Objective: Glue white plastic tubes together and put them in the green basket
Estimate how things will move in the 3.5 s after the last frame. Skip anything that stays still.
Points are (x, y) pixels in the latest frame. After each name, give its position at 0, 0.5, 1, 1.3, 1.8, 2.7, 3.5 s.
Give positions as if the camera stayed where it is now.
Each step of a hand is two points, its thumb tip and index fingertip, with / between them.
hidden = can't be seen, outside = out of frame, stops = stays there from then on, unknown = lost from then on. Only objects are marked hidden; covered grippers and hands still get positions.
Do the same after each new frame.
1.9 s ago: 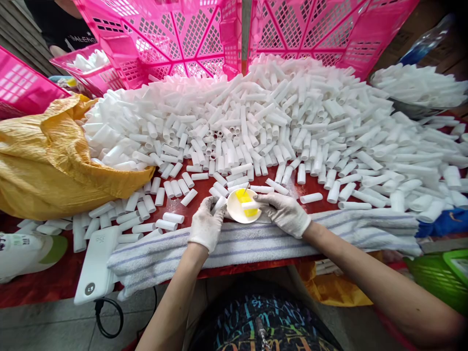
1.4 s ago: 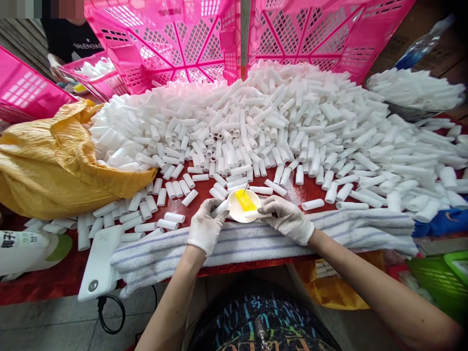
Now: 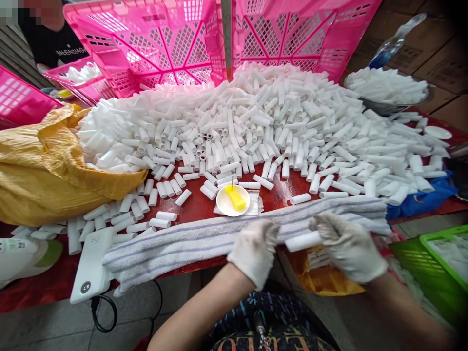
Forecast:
white plastic tube: (183, 197) (209, 196) (209, 198) (216, 194) (211, 196) (213, 194) (219, 209)
white plastic tube: (263, 182) (263, 181) (257, 192) (239, 193) (241, 199) (241, 202) (255, 199)
left hand: (266, 223)/(269, 225) (208, 198)/(211, 190) (211, 197)/(209, 192) (218, 196)/(216, 188) (214, 196)/(212, 190) (216, 194)/(214, 187) (227, 211)/(224, 203)
right hand: (315, 226)/(315, 233) (259, 181)/(262, 182) (260, 189)/(257, 186) (241, 192)/(238, 188) (244, 199)/(242, 193) (246, 204)/(241, 194) (257, 202)/(260, 197)

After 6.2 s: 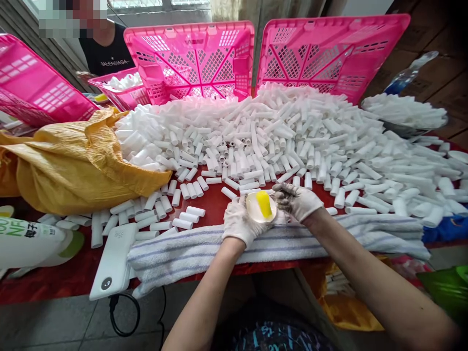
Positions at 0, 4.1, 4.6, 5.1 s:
white plastic tube: (230, 194) (230, 194) (231, 194) (234, 204)
white plastic tube: (296, 182) (296, 182) (290, 192) (272, 206)
left hand: (275, 219)/(251, 196) (257, 218)/(244, 194) (227, 201)/(230, 188) (239, 204)/(237, 200)

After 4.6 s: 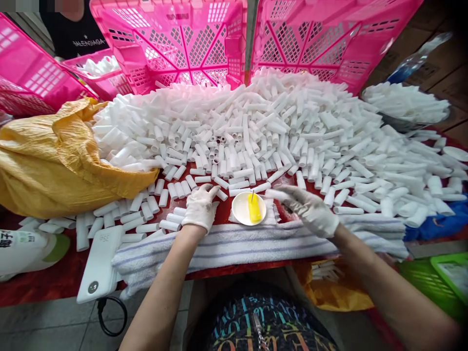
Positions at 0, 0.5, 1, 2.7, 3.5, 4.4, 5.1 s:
white plastic tube: (220, 194) (223, 204) (223, 204) hidden hidden hidden hidden
white plastic tube: (277, 195) (260, 208) (260, 211) hidden hidden hidden hidden
white plastic tube: (181, 212) (181, 212) (181, 212) (193, 207) (225, 203) (224, 201) (236, 208)
white plastic tube: (261, 187) (261, 187) (261, 187) (261, 187) (277, 189) (265, 208) (280, 206)
left hand: (216, 201)/(219, 188) (227, 204)/(226, 200) (226, 204)/(223, 200) (193, 208)/(193, 202) (225, 205)/(224, 200) (230, 204)/(224, 197) (243, 209)/(232, 193)
right hand: (282, 196)/(274, 187) (265, 209)/(263, 202) (267, 211)/(264, 205) (279, 194)/(272, 188) (279, 193)/(277, 187) (269, 209)/(264, 201) (287, 207)/(287, 200)

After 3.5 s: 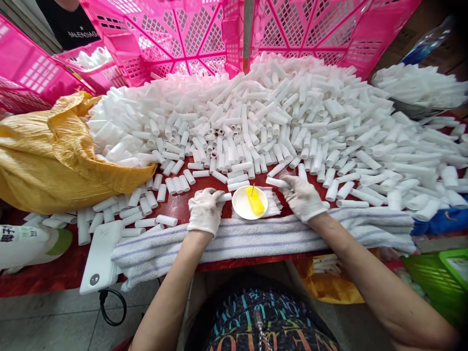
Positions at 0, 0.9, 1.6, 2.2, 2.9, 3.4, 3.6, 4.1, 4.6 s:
white plastic tube: (223, 197) (222, 195) (232, 202) (260, 238) (330, 258) hidden hidden hidden hidden
white plastic tube: (277, 182) (264, 202) (279, 199) (282, 239) (350, 261) hidden hidden hidden hidden
white plastic tube: hidden hidden (204, 200) (204, 200) (204, 200) (204, 200) (204, 200) (203, 197) (220, 199)
left hand: (223, 199)/(222, 194) (227, 198)/(222, 191) (239, 203)/(229, 187) (273, 217)/(268, 247) (338, 250)/(332, 256) (236, 209)/(234, 197) (237, 203)/(241, 189) (209, 199)/(209, 189) (224, 202)/(226, 193)
right hand: (278, 186)/(277, 179) (267, 202)/(263, 195) (286, 200)/(286, 193) (287, 230)/(295, 241) (364, 239)/(346, 253) (326, 187)/(328, 184) (291, 172)/(302, 171) (298, 172)/(305, 170) (285, 178)/(289, 171)

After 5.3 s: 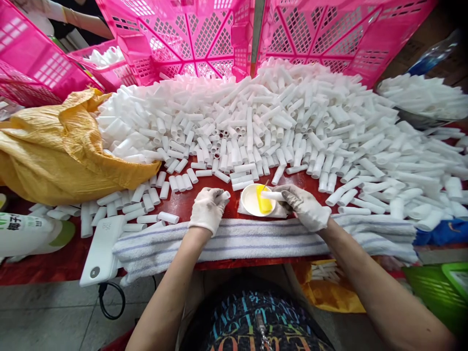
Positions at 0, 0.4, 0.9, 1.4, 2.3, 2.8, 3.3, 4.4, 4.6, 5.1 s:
white plastic tube: (222, 197) (220, 201) (224, 203) (246, 212) (279, 252) (334, 260) hidden hidden hidden hidden
white plastic tube: (278, 191) (269, 201) (272, 206) (279, 212) (300, 255) (357, 257) hidden hidden hidden hidden
white plastic tube: (168, 217) (168, 217) (168, 217) (168, 217) (168, 217) (168, 217) (189, 206) (229, 201) (232, 202) (238, 205)
white plastic tube: (296, 169) (296, 169) (296, 169) (296, 169) (296, 169) (296, 169) (300, 174) (272, 200) (271, 203) (274, 206)
left hand: (226, 198)/(223, 193) (222, 201)/(220, 194) (228, 204)/(227, 196) (257, 215)/(248, 208) (286, 231)/(284, 260) (271, 229)/(273, 227) (193, 207)/(192, 200) (234, 202)/(233, 196) (238, 203)/(235, 196) (247, 208)/(242, 200)

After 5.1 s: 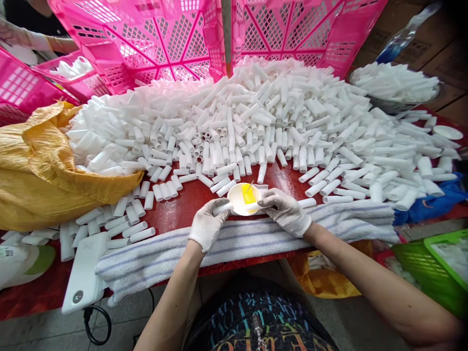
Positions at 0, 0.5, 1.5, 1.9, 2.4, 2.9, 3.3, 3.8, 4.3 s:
white plastic tube: (224, 208) (231, 213) (291, 251) hidden hidden hidden hidden hidden hidden
white plastic tube: (257, 205) (259, 208) (311, 253) hidden hidden hidden hidden hidden hidden
white plastic tube: (205, 180) (205, 180) (205, 180) (206, 180) (204, 195) (221, 206) stops
long white plastic tube: hidden hidden hidden hidden hidden (319, 155) (328, 141) hidden hidden
left hand: (232, 209)/(229, 201) (243, 215)/(234, 207) (294, 237)/(296, 248) (194, 183)/(205, 174) (207, 196)/(206, 188) (230, 205)/(223, 202) (228, 206)/(224, 199) (228, 204)/(225, 196) (230, 204)/(227, 197)
right hand: (259, 207)/(260, 203) (267, 205)/(267, 200) (316, 232)/(308, 244) unknown

